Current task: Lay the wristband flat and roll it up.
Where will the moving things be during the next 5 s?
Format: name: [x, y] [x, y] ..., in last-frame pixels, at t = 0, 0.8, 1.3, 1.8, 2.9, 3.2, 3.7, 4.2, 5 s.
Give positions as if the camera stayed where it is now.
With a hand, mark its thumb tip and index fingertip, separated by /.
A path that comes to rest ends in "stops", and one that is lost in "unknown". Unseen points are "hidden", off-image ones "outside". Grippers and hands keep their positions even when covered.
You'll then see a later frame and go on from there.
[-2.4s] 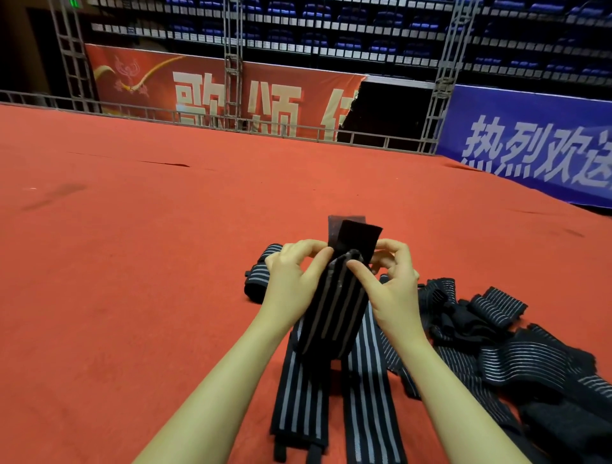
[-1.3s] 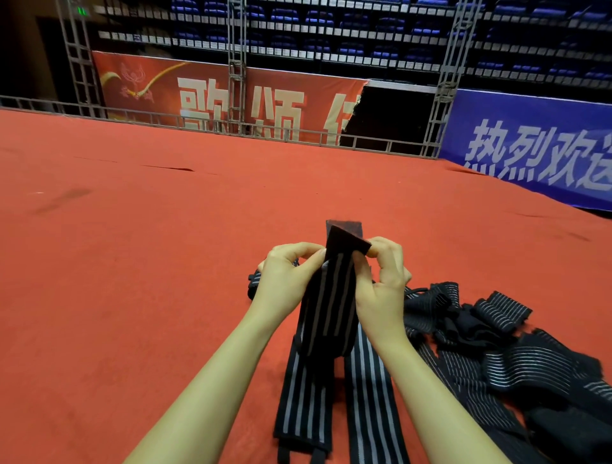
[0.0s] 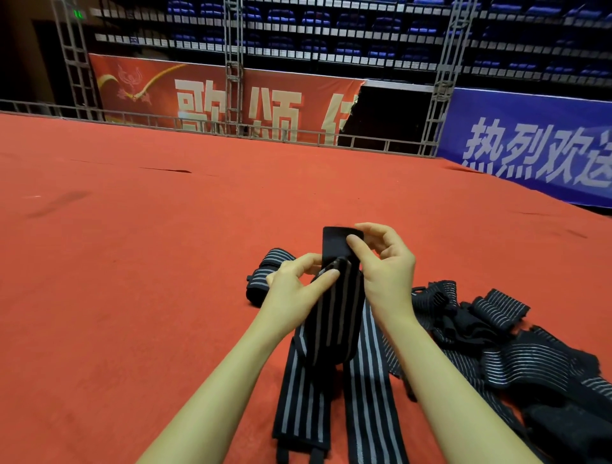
black wrist wrap with grey stripes: [330, 325] [314, 318] [321, 332] [319, 319] [317, 297] [316, 296] [316, 295] [314, 294] [319, 297]
left hand: [338, 267]/[339, 255] [306, 260]/[307, 255] [308, 276]/[314, 270] [322, 273]/[318, 260] [312, 262]/[309, 250] [307, 266]/[309, 254] [314, 263]/[307, 244] [309, 268]/[305, 252] [312, 273]/[309, 256]
right hand: [349, 237]/[353, 229] [330, 264]/[328, 252] [342, 273]/[335, 272] [330, 276]/[339, 258] [341, 248]/[321, 255] [332, 247]/[322, 256] [326, 266]/[333, 244] [323, 267]/[325, 250] [331, 276]/[333, 258]

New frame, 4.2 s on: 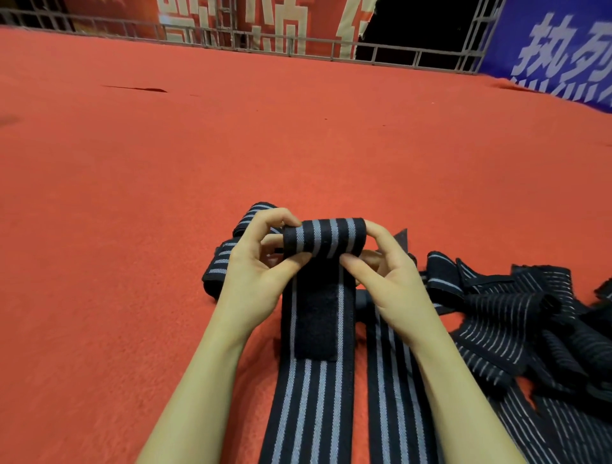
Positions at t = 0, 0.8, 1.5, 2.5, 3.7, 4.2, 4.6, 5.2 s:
black wrist wrap with grey stripes: [319, 308] [328, 308] [329, 305] [335, 297] [340, 294] [348, 276] [339, 272] [337, 263]
left hand: [310, 256]/[302, 229] [317, 264]/[311, 229] [320, 278]/[310, 250] [311, 280]/[306, 231] [329, 287]/[325, 246] [335, 286]/[326, 224] [323, 291]/[314, 244] [323, 284]/[323, 246]
right hand: [338, 254]/[342, 221] [352, 271]/[355, 232] [367, 239]/[343, 264] [352, 280]/[351, 238] [367, 285]/[356, 252] [366, 271]/[365, 228] [362, 265]/[352, 250] [341, 284]/[354, 247]

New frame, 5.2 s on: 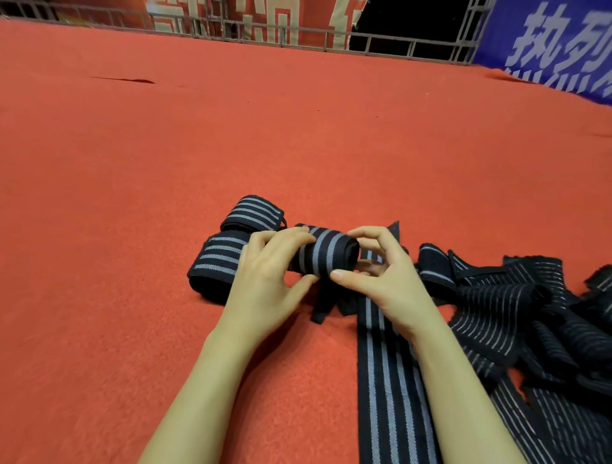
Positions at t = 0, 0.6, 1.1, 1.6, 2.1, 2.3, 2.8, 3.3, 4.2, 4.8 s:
black wrist wrap with grey stripes: [325, 254] [317, 263] [316, 245] [318, 228] [320, 234] stops
black wrist wrap with grey stripes: [390, 368] [390, 368] [390, 368] [390, 368] [390, 368] [390, 368] [422, 384] outside outside outside
black wrist wrap with grey stripes: [435, 270] [435, 270] [435, 270] [435, 270] [442, 267] [464, 273] outside hidden hidden outside
left hand: [313, 276]/[313, 236] [323, 286]/[311, 264] [296, 265]/[297, 240] [299, 242]/[299, 216] [383, 262]/[375, 249] [403, 267]/[399, 244] [459, 243]/[456, 238] [449, 330]/[439, 331] [366, 409]/[358, 383] [312, 298]/[299, 297]
right hand: [331, 275]/[345, 237] [338, 278]/[337, 266] [331, 261]/[333, 242] [339, 240]/[340, 217] [409, 266]/[430, 248] [435, 260]/[436, 256] [462, 271]/[451, 253] [470, 357]/[452, 335] [418, 405]/[423, 404] [347, 368]/[359, 326]

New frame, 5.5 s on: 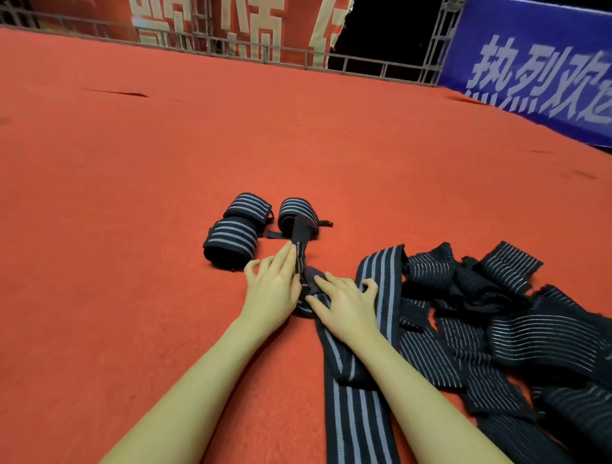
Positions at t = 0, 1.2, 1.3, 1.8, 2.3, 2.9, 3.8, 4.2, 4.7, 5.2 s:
black wrist wrap with grey stripes: [352, 392] [357, 317] [363, 334] [363, 334] [363, 334] [363, 334] hidden hidden hidden hidden
black wrist wrap with grey stripes: [363, 311] [398, 275] [399, 277] [471, 295] [504, 281] outside [392, 364] [369, 317] [348, 297] [341, 281]
left hand: [295, 279]/[292, 257] [366, 225]/[368, 209] [379, 228]/[378, 206] [444, 170]/[447, 171] [473, 97]/[476, 90] outside [373, 184]/[385, 158] [353, 213]/[358, 189] [334, 239]/[338, 235] [333, 224]/[335, 220]
right hand: [309, 292]/[316, 275] [408, 233]/[409, 212] [406, 230]/[409, 207] [458, 225]/[471, 179] [490, 196]/[476, 195] outside [404, 216]/[406, 230] [379, 220]/[378, 216] [368, 232]/[365, 233] [355, 234]/[352, 235]

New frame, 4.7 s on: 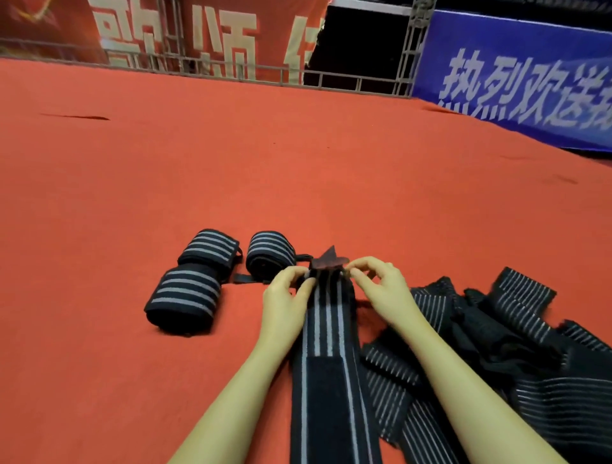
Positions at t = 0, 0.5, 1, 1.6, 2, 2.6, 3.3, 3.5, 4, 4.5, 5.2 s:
black wrist wrap with grey stripes: hidden hidden [334, 221] [322, 218] [334, 213] [329, 314] [330, 317] [330, 317] [331, 315] [331, 328] [323, 314]
black wrist wrap with grey stripes: [329, 359] [323, 334] [326, 322] [323, 314] [325, 316] [327, 310] [329, 312] [329, 313] [330, 311] [329, 323] [322, 310]
left hand: [311, 280]/[314, 276] [309, 259]/[311, 255] [313, 253]/[316, 244] [310, 244]/[306, 230] [318, 247]/[308, 227] [332, 254]/[322, 233] [326, 257]/[328, 240] [328, 259]/[329, 243] [317, 255]/[317, 240] [308, 259]/[316, 254] [314, 253]/[308, 238]
right hand: [349, 268]/[345, 271] [335, 266]/[332, 267] [348, 247]/[343, 236] [343, 244]/[333, 236] [333, 244]/[334, 237] [342, 229]/[347, 219] [339, 237]/[339, 233] [342, 236]/[342, 233] [338, 256]/[334, 245] [345, 256]/[340, 253] [327, 259]/[328, 240]

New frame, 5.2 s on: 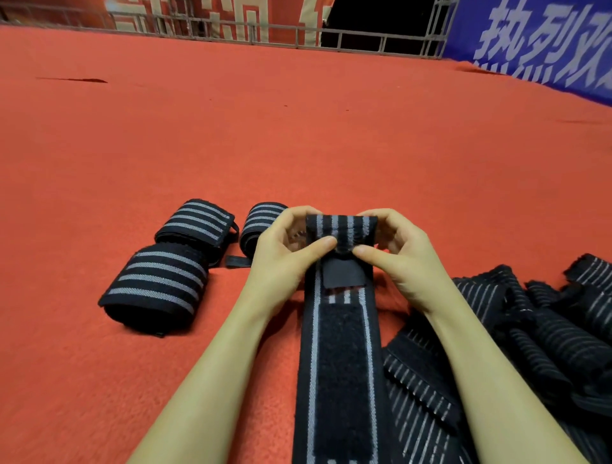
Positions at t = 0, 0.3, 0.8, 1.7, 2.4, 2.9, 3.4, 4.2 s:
black wrist wrap with grey stripes: [342, 320] [340, 325] [348, 317] [342, 308] [343, 293] [346, 296] [346, 304] [341, 323]
black wrist wrap with grey stripes: [341, 320] [340, 325] [348, 317] [342, 308] [342, 293] [345, 296] [345, 304] [338, 323]
left hand: [333, 240]/[325, 217] [331, 246]/[324, 229] [336, 253]/[335, 228] [323, 255]/[333, 233] [329, 258]/[316, 218] [336, 255]/[326, 218] [345, 256]/[334, 234] [348, 276]/[332, 242]
right hand: [350, 248]/[354, 222] [366, 233]/[351, 234] [369, 252]/[362, 225] [368, 245]/[357, 229] [364, 258]/[358, 217] [369, 240]/[361, 221] [366, 253]/[359, 229] [361, 303]/[371, 255]

